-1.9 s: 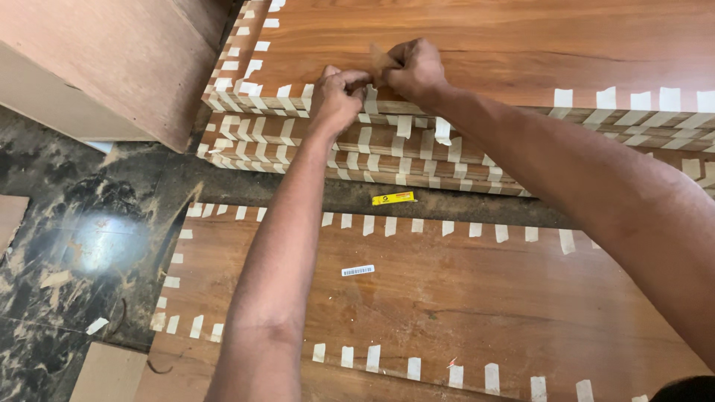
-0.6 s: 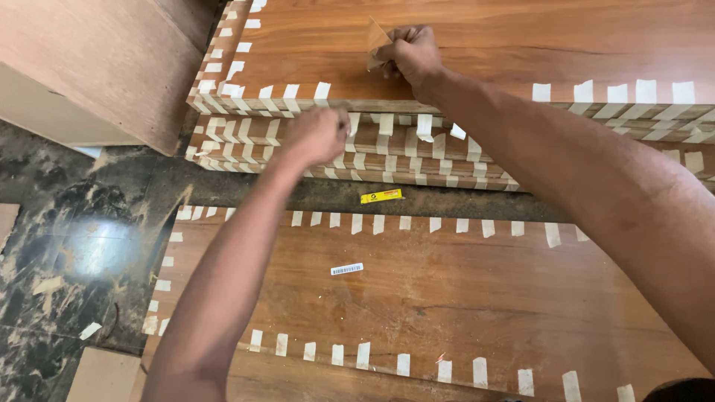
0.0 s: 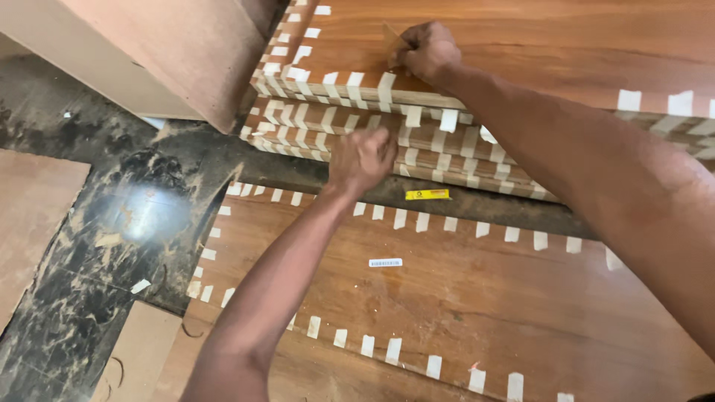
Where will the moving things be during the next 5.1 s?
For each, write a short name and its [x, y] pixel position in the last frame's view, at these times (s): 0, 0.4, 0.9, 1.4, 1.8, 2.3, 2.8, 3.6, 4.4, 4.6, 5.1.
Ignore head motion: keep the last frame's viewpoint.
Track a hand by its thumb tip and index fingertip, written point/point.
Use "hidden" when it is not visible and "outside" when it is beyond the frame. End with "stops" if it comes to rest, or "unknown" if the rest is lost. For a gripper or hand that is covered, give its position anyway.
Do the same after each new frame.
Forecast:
triangular brown laminate scraper: [394, 45] [382, 44] [384, 47] [381, 55] [407, 22] [406, 23] [364, 43] [356, 42] [382, 17] [383, 17] [456, 12]
left hand: [388, 141]/[386, 146] [381, 96]/[368, 72] [385, 96]/[368, 70] [373, 87]/[371, 69] [377, 79]/[382, 74] [378, 111]/[370, 127] [366, 115]/[364, 125] [360, 87]/[346, 72] [351, 77]/[354, 76] [348, 83]/[349, 92] [369, 166]/[361, 165]
right hand: [397, 59]/[398, 57] [390, 58]/[389, 50] [389, 58]/[385, 54] [387, 64]/[384, 63] [405, 31]/[406, 35] [405, 34]/[406, 35] [370, 52]/[370, 47] [363, 55]/[359, 52] [384, 29]/[383, 26] [382, 28]/[382, 29] [462, 31]/[461, 33]

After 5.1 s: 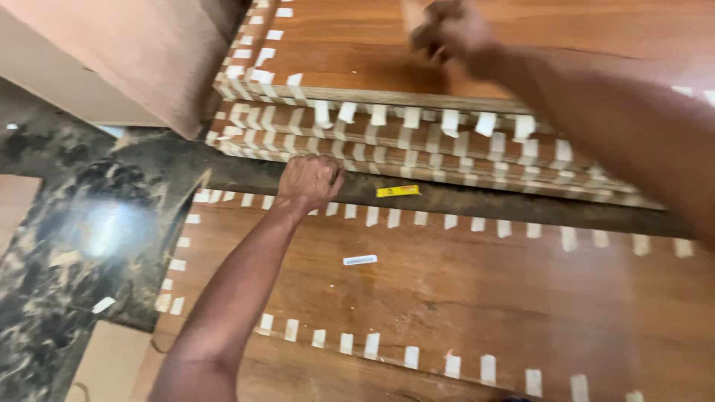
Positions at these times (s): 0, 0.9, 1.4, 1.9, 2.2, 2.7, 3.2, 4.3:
triangular brown laminate scraper: [414, 19] [549, 48] [548, 47] [580, 14] [591, 14] [629, 20] [608, 38] [653, 6]
left hand: [343, 171]/[335, 172] [539, 99]/[531, 59] [547, 97]/[534, 74] [555, 84]/[547, 75] [544, 59]/[540, 79] [557, 84]/[537, 90] [552, 140]/[522, 144] [577, 58]/[574, 64]
right hand: [422, 37]/[421, 39] [553, 55]/[554, 59] [557, 57]/[553, 53] [573, 33]/[576, 39] [587, 29]/[588, 31] [623, 33]/[624, 36] [609, 48]/[603, 46] [652, 16]/[658, 18]

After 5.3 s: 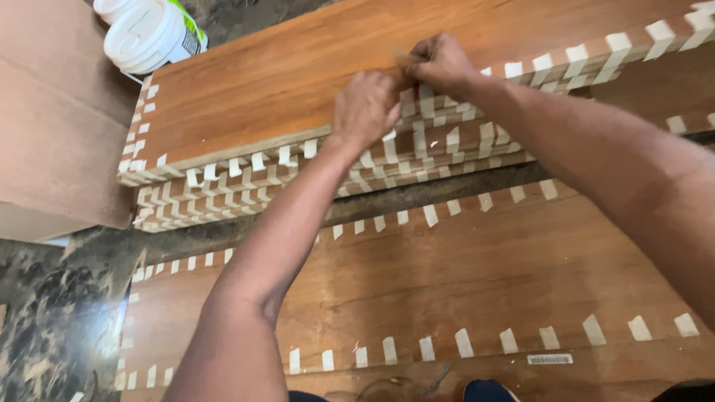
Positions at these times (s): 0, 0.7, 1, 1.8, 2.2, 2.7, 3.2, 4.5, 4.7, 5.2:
triangular brown laminate scraper: [406, 63] [399, 71] [424, 52] [428, 57] [428, 60] [429, 60] [426, 61] [422, 65] [438, 40] [448, 39]
left hand: [404, 110]/[389, 95] [399, 115]/[392, 74] [402, 98]/[400, 90] [392, 84]/[390, 88] [392, 81]/[389, 90] [394, 80]/[392, 93] [405, 151]/[396, 163] [406, 97]/[409, 75] [416, 90]/[415, 83] [419, 116]/[409, 129]
right hand: [403, 65]/[409, 73] [407, 83]/[406, 82] [422, 53]/[429, 56] [433, 64]/[432, 67] [430, 68]/[427, 69] [430, 71]/[426, 70] [431, 71]/[425, 71] [423, 75]/[422, 75] [436, 53]/[434, 54] [453, 50]/[450, 54]

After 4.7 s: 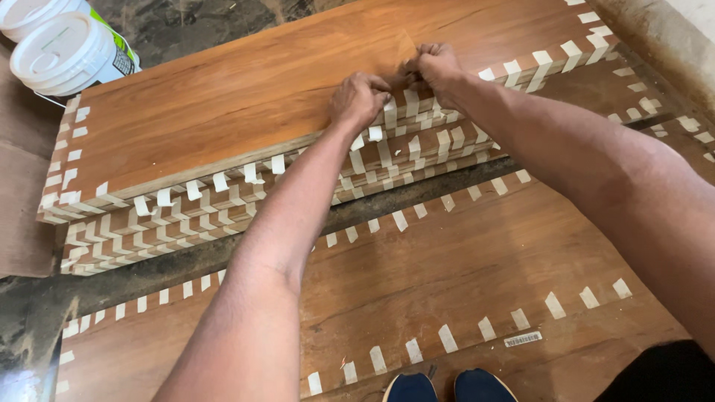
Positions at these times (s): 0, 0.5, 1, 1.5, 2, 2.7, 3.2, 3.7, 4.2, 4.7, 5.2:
triangular brown laminate scraper: [407, 51] [415, 51] [411, 63] [421, 59] [415, 64] [429, 39] [418, 73] [426, 60] [420, 56] [423, 64] [454, 30]
left hand: [389, 98]/[387, 92] [394, 122]/[386, 135] [429, 153]/[416, 161] [404, 93]/[402, 81] [403, 92]/[402, 78] [404, 72]/[404, 86] [418, 112]/[413, 110] [425, 171]/[427, 169] [415, 80]/[404, 68] [409, 91]/[411, 73] [418, 88]/[415, 91]
right hand: [405, 64]/[404, 64] [420, 60]/[417, 64] [417, 78]/[413, 77] [422, 64]/[420, 66] [418, 71]/[416, 70] [441, 42]/[432, 47] [432, 50]/[430, 56] [429, 59]/[428, 64] [428, 66]/[425, 68] [427, 70]/[423, 71] [453, 40]/[456, 40]

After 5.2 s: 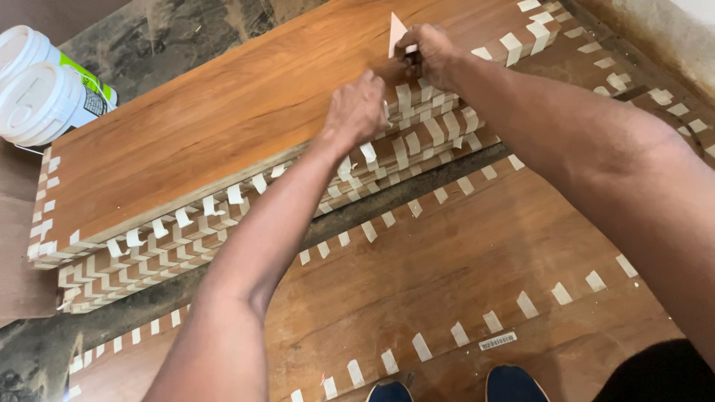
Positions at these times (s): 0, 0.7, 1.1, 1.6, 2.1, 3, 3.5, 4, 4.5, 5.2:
triangular brown laminate scraper: [398, 35] [391, 54] [395, 52] [394, 52] [398, 48] [438, 20] [419, 41] [415, 44] [437, 12] [451, 28]
left hand: [370, 98]/[369, 101] [395, 97]/[388, 115] [379, 94]/[373, 80] [387, 90]/[378, 79] [390, 96]/[380, 74] [402, 100]/[402, 106] [430, 135]/[410, 153] [403, 80]/[402, 76] [409, 77]/[411, 74] [427, 106]/[423, 110]
right hand: [399, 45]/[401, 44] [400, 67]/[398, 66] [402, 61]/[398, 60] [398, 62]/[396, 60] [402, 63]/[401, 64] [436, 31]/[436, 33] [427, 50]/[421, 49] [422, 53]/[419, 55] [442, 24]/[439, 27] [459, 33]/[459, 37]

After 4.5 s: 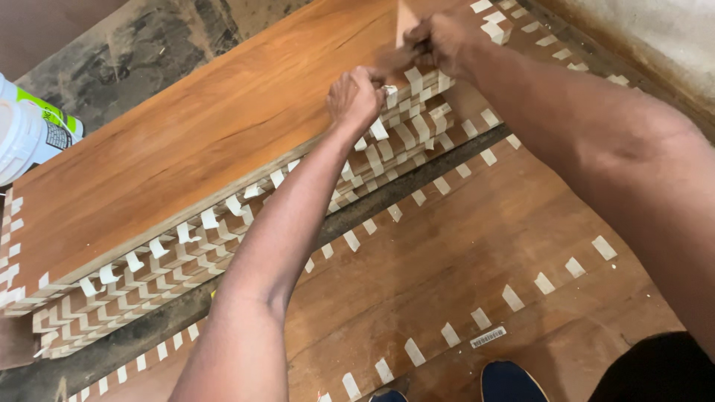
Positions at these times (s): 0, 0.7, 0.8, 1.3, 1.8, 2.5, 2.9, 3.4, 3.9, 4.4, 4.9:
triangular brown laminate scraper: [406, 22] [421, 37] [422, 35] [412, 42] [407, 39] [408, 39] [403, 48] [398, 48] [418, 15] [427, 12] [430, 13]
left hand: [384, 88]/[387, 84] [405, 114]/[402, 118] [408, 133]/[403, 137] [403, 83]/[403, 101] [397, 77]/[394, 64] [393, 85]/[392, 63] [405, 81]/[392, 65] [407, 76]/[395, 65] [409, 75]/[403, 74] [398, 72]/[397, 83] [402, 75]/[400, 88]
right hand: [411, 34]/[409, 36] [429, 41]/[430, 45] [429, 40]/[430, 43] [420, 51]/[412, 44] [416, 52]/[408, 48] [415, 52]/[409, 49] [410, 60]/[406, 58] [412, 60]/[403, 57] [419, 23]/[422, 28] [425, 21]/[430, 25] [433, 26]/[435, 30]

